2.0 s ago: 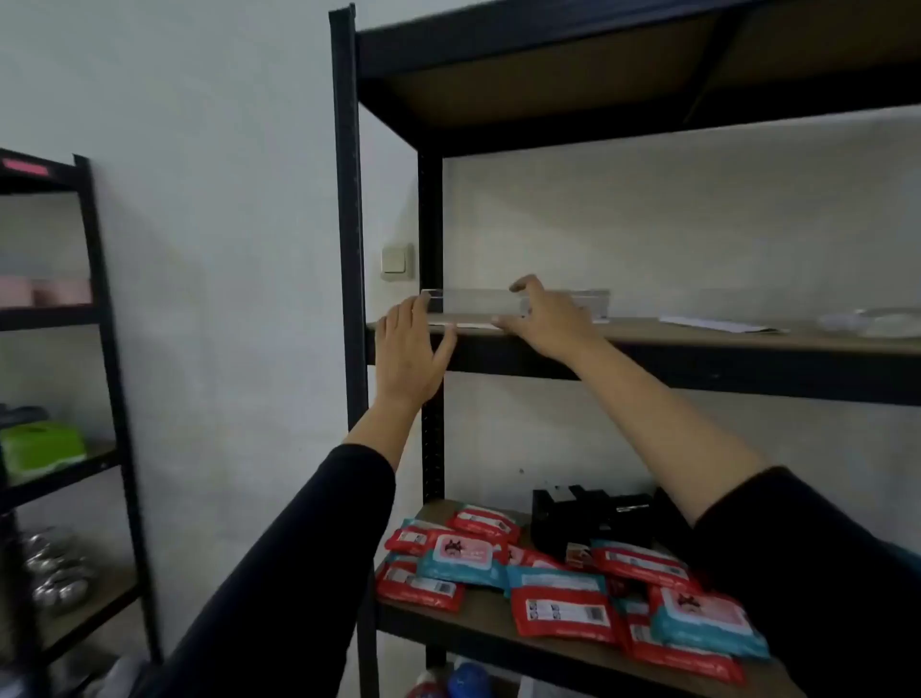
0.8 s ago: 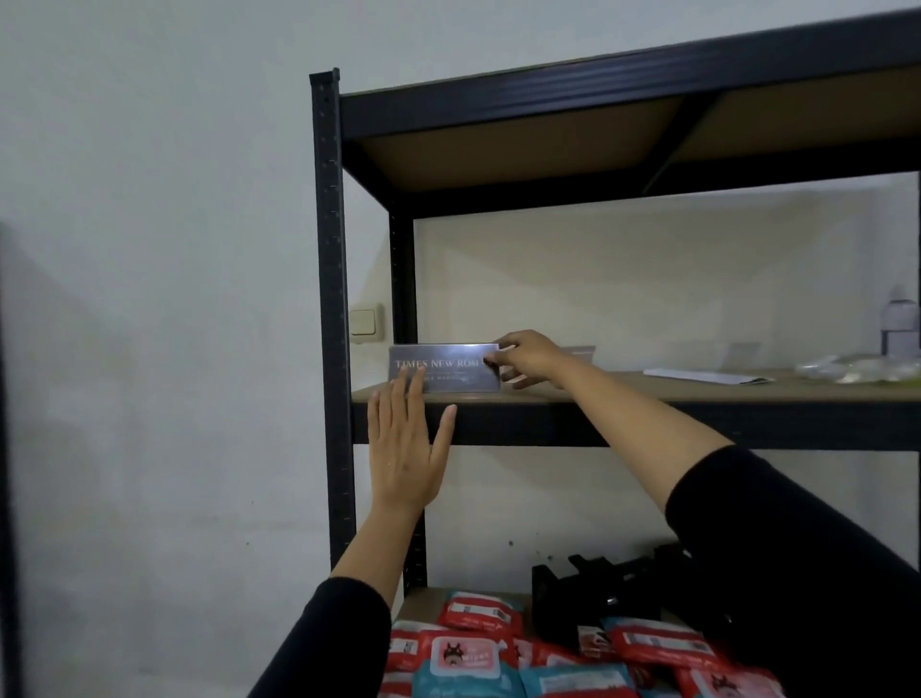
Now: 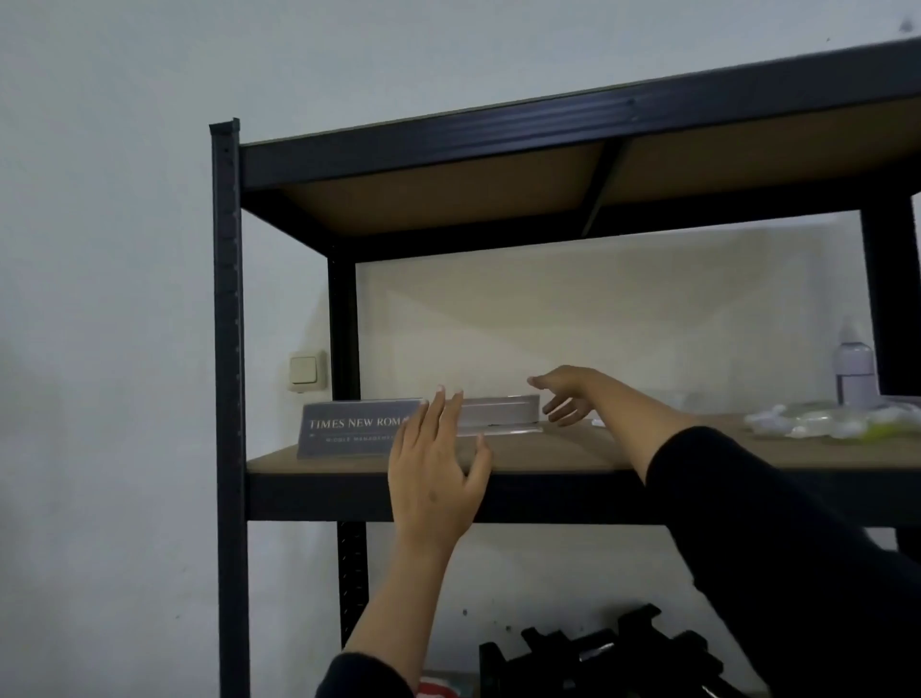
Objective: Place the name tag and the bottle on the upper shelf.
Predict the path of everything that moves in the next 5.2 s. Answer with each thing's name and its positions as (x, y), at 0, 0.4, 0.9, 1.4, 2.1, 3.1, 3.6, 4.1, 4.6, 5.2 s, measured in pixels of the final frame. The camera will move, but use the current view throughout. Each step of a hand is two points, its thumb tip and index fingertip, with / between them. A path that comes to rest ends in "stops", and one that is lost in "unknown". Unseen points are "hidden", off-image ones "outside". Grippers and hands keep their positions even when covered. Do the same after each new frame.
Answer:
gray Alexander name tag: (659, 435) (659, 435) (659, 435) (659, 435) (650, 413) (619, 412) stops
left hand: (479, 437)/(458, 394) (478, 435)/(464, 395) (475, 438)/(462, 408) (523, 442)/(515, 427) (612, 476)/(590, 447) (625, 472)/(598, 453) (875, 435)/(824, 417) (892, 428)/(819, 418) (890, 429)/(827, 427) (892, 430)/(828, 431)
right hand: (527, 380)/(542, 392) (527, 400)/(529, 404) (529, 423)/(529, 413) (631, 390)/(629, 370) (653, 408)/(656, 386) (704, 396)/(707, 367) outside outside outside outside

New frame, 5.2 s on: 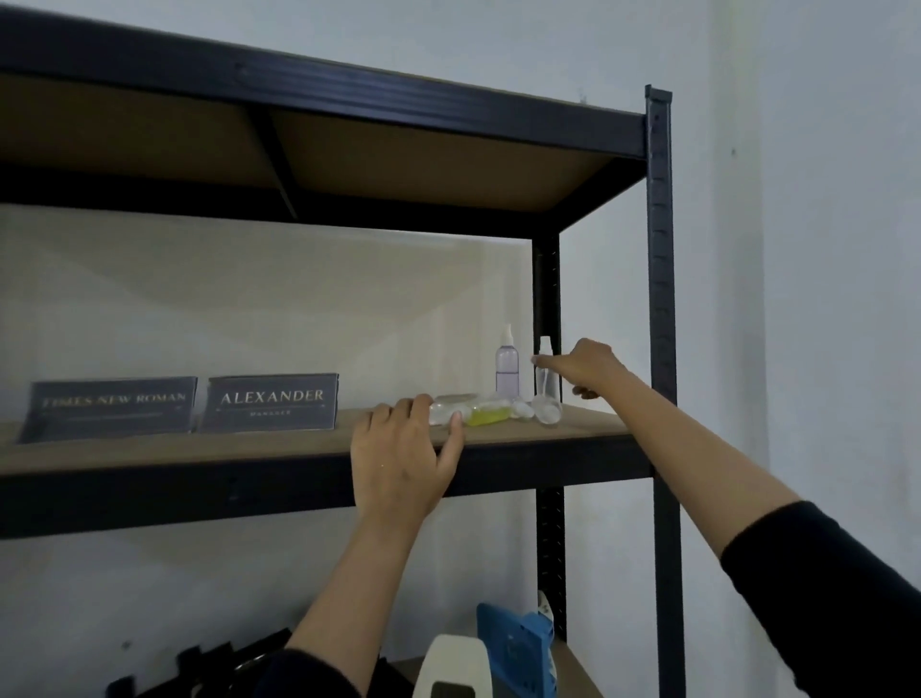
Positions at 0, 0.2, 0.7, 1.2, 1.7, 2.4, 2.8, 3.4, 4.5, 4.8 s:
clear spray bottle: (547, 412) (549, 412) (562, 383) stops
clear spray bottle with silver collar: hidden hidden hidden hidden (464, 417) (441, 395) (406, 387) stops
clear spray bottle: hidden hidden hidden hidden hidden hidden (464, 398) (464, 398) (457, 380) (459, 374)
left hand: (453, 414)/(427, 417) (453, 412)/(427, 419) (453, 411)/(426, 421) (453, 411)/(426, 418) (439, 395)/(414, 399) (415, 379)/(405, 378) (398, 346)/(396, 342) (458, 349)/(456, 349) (447, 384)/(437, 373) (457, 374)/(440, 351)
right hand: (535, 357)/(570, 363) (529, 404)/(557, 404) (551, 370)/(576, 373) (551, 373)/(572, 367) (487, 407)/(496, 416) (510, 407)/(518, 440) (510, 407)/(516, 439) (511, 408)/(518, 439) (511, 416)/(503, 437) (513, 415)/(504, 436)

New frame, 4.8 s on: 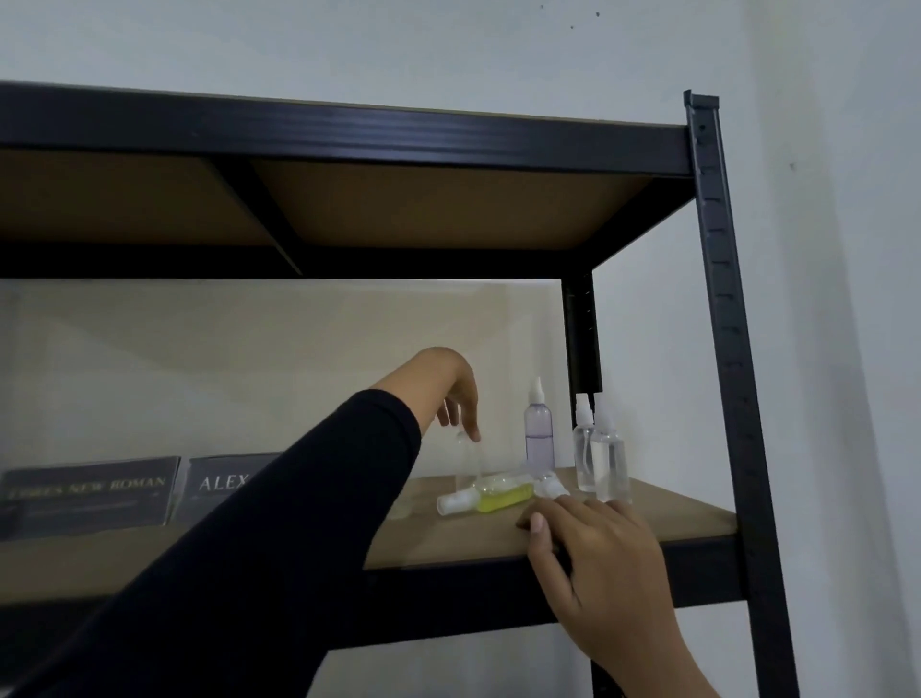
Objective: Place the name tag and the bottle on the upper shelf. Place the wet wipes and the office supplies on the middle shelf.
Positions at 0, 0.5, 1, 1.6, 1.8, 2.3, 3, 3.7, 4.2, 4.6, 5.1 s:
spray bottle with yellow liquid: (501, 494) (493, 495) (484, 477) (470, 473) (469, 473) (466, 475) (466, 475) (466, 475) (466, 475) hidden hidden
clear spray bottle: (550, 486) (550, 486) (550, 486) (550, 486) (550, 486) (513, 513) (521, 463) (521, 483) hidden hidden hidden
left hand: (475, 446)/(458, 414) (481, 511)/(444, 483) (467, 441)/(449, 429) (476, 422)/(464, 396) (476, 427)/(462, 399) (465, 474)/(448, 438) (434, 517)/(419, 529) (421, 516)/(417, 520) outside outside outside
right hand: (539, 515)/(531, 539) (542, 511)/(540, 540) (543, 511)/(540, 540) (544, 511)/(538, 535) (541, 509)/(538, 537) (536, 489)/(537, 493) (529, 418)/(540, 415) (510, 365)/(513, 355) outside outside outside

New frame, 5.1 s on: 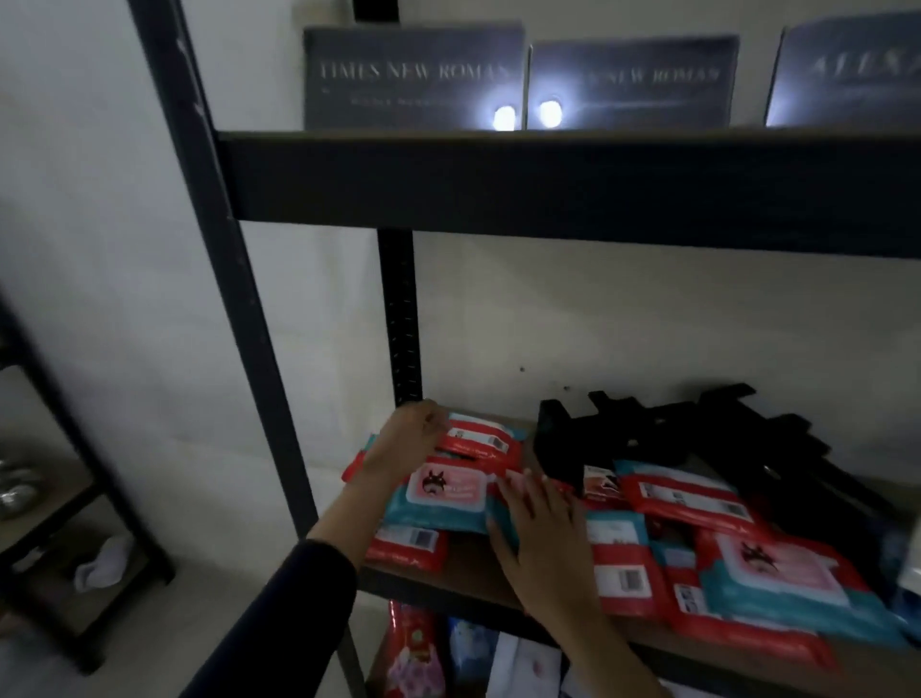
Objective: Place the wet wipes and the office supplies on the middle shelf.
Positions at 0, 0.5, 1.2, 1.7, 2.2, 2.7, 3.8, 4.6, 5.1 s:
red and teal wet wipes pack: (479, 438) (480, 432) (493, 419) stops
red and teal wet wipes pack: (358, 462) (358, 462) (358, 462) (358, 462) (379, 457) (427, 403) (454, 435) stops
red and teal wet wipes pack: (616, 564) (616, 564) (616, 564) (616, 564) (616, 564) (616, 564) (584, 561) (574, 520) (581, 512)
left hand: (449, 425)/(447, 420) (452, 430)/(460, 425) (457, 385)/(463, 390) (431, 472)/(418, 450) (422, 494)/(392, 461) (423, 496)/(386, 456) (470, 543)/(446, 492) (457, 547)/(444, 494) (446, 600)/(391, 527)
right hand: (492, 513)/(504, 491) (489, 522)/(505, 475) (489, 520)/(506, 478) (488, 515)/(500, 485) (391, 447)/(405, 448) (419, 392)/(431, 372) (556, 567)/(550, 494) (527, 563)/(528, 520) (480, 556)/(477, 499)

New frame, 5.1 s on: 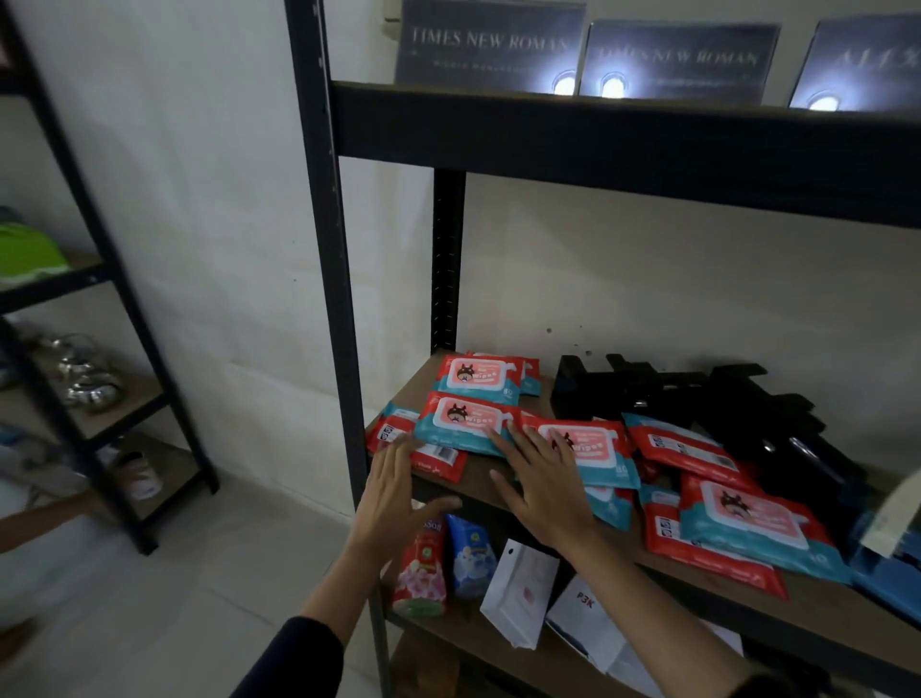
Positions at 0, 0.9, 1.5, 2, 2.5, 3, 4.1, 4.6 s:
red and teal wet wipes pack: (583, 450) (583, 450) (583, 450) (581, 450) (598, 474) stops
red and teal wet wipes pack: (417, 446) (435, 453) (449, 411) (438, 410) stops
red and teal wet wipes pack: (688, 450) (688, 450) (688, 450) (688, 450) (665, 447) (700, 413) (616, 462) (616, 462)
red and teal wet wipes pack: (702, 550) (702, 550) (702, 550) (702, 550) (702, 550) (702, 550) (708, 550) (705, 523)
left hand: (460, 497)/(419, 440) (427, 444)/(435, 447) (478, 378)/(478, 380) (554, 436)/(551, 410) (550, 451)/(559, 426) (549, 448)/(554, 428) (562, 450)/(551, 424) (571, 457)/(552, 421)
right hand: (492, 470)/(494, 427) (496, 464)/(495, 426) (514, 453)/(517, 420) (592, 440)/(599, 421) (662, 465)/(665, 432) (729, 376)/(714, 399) (672, 544)/(663, 536) (731, 491)/(730, 488)

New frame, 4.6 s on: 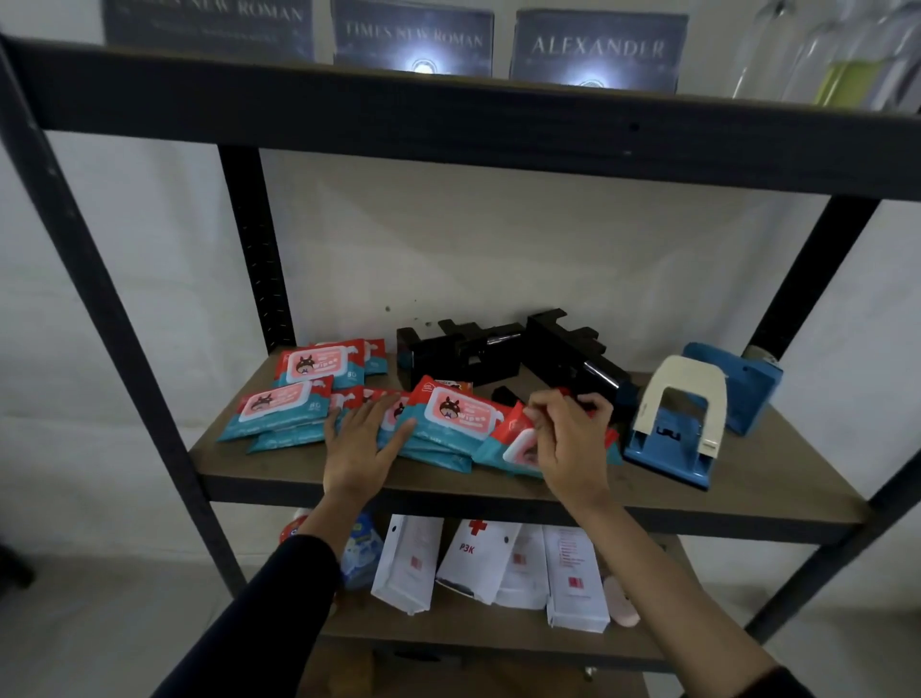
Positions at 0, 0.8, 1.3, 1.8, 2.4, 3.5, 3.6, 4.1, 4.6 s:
red and teal wet wipes pack: (525, 445) (504, 417) (535, 435) stops
black plastic desk organizer: (578, 363) (578, 363) (578, 363) (585, 362) (600, 363) (598, 357) (598, 357) (598, 362) (606, 367)
left hand: (410, 420)/(393, 392) (395, 403)/(399, 397) (530, 403)/(516, 392) (541, 420)/(523, 407) stops
right hand: (531, 411)/(531, 409) (513, 379)/(506, 375) (591, 336)/(606, 331) (556, 335)/(574, 339) (562, 359)/(565, 338) (552, 352)/(553, 341) (551, 348)/(551, 337) (549, 361)/(549, 348) (561, 365)/(560, 352)

